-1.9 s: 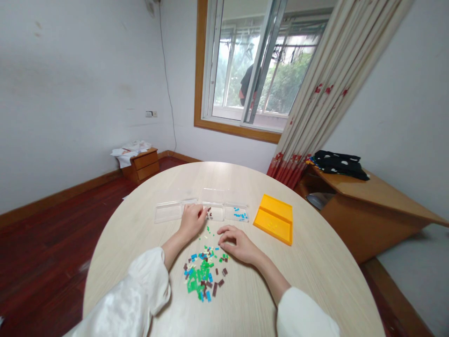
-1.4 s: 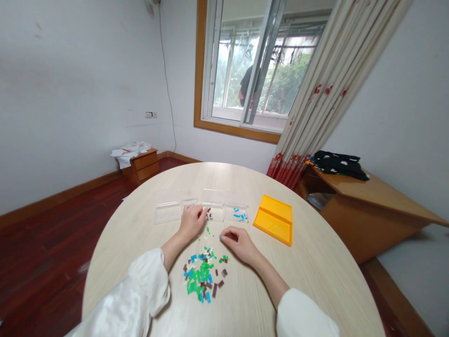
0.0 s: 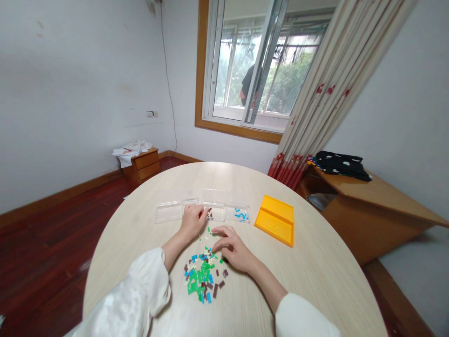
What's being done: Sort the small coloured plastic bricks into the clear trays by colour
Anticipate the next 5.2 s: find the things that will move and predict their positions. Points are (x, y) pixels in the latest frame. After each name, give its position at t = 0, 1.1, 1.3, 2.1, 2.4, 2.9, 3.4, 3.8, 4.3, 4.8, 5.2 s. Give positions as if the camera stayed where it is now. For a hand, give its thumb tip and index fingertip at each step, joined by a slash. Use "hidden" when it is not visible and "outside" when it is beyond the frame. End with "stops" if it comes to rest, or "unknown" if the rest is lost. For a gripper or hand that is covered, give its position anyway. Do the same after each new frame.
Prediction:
small green brick: (226, 258) (226, 258) (226, 258) (226, 258) (226, 258) (226, 258) (226, 258) (226, 258) (226, 257) (226, 250) (217, 243)
right hand: (225, 252)/(211, 256) (224, 247)/(209, 247) (224, 247)/(209, 247) (228, 240)/(223, 242) (228, 238)/(221, 237) (236, 229)/(231, 230) (247, 220)/(244, 209) (243, 228)/(236, 227) (229, 245)/(226, 235) (232, 239)/(229, 240) (233, 237)/(228, 240)

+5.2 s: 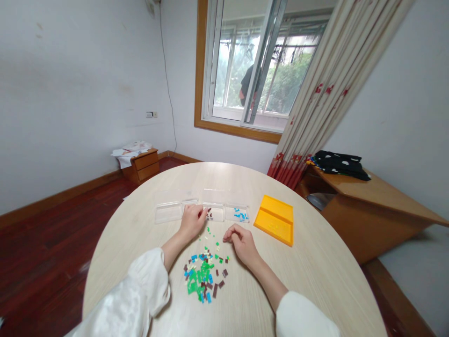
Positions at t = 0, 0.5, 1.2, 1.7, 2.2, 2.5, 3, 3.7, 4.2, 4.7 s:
small cream brick piece: (217, 248) (217, 248) (218, 246) (225, 231) stops
left hand: (207, 209)/(203, 219) (207, 209)/(203, 219) (207, 208)/(203, 219) (207, 209)/(203, 220) (224, 231)/(222, 230) (226, 232)/(225, 230) stops
right hand: (232, 237)/(227, 239) (230, 241)/(228, 243) (218, 248)/(217, 250) (223, 232)/(224, 233) (226, 229)/(226, 230) (226, 230)/(226, 232) (226, 230)/(225, 230) (228, 227)/(230, 227) stops

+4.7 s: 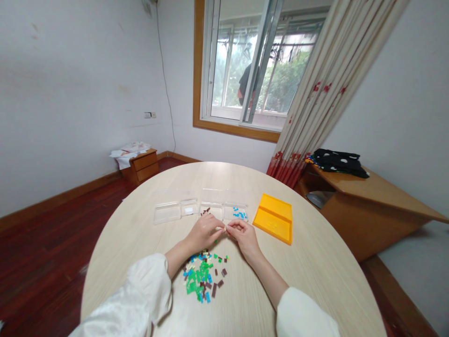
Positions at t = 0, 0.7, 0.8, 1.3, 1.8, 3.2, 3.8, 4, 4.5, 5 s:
right hand: (226, 227)/(229, 227) (226, 226)/(230, 226) (226, 227)/(230, 226) (225, 227)/(230, 224) (225, 227)/(230, 224) (224, 227)/(228, 226) (225, 229)/(225, 229) (225, 229)/(225, 230) (225, 228)/(223, 229) (222, 230)/(219, 228)

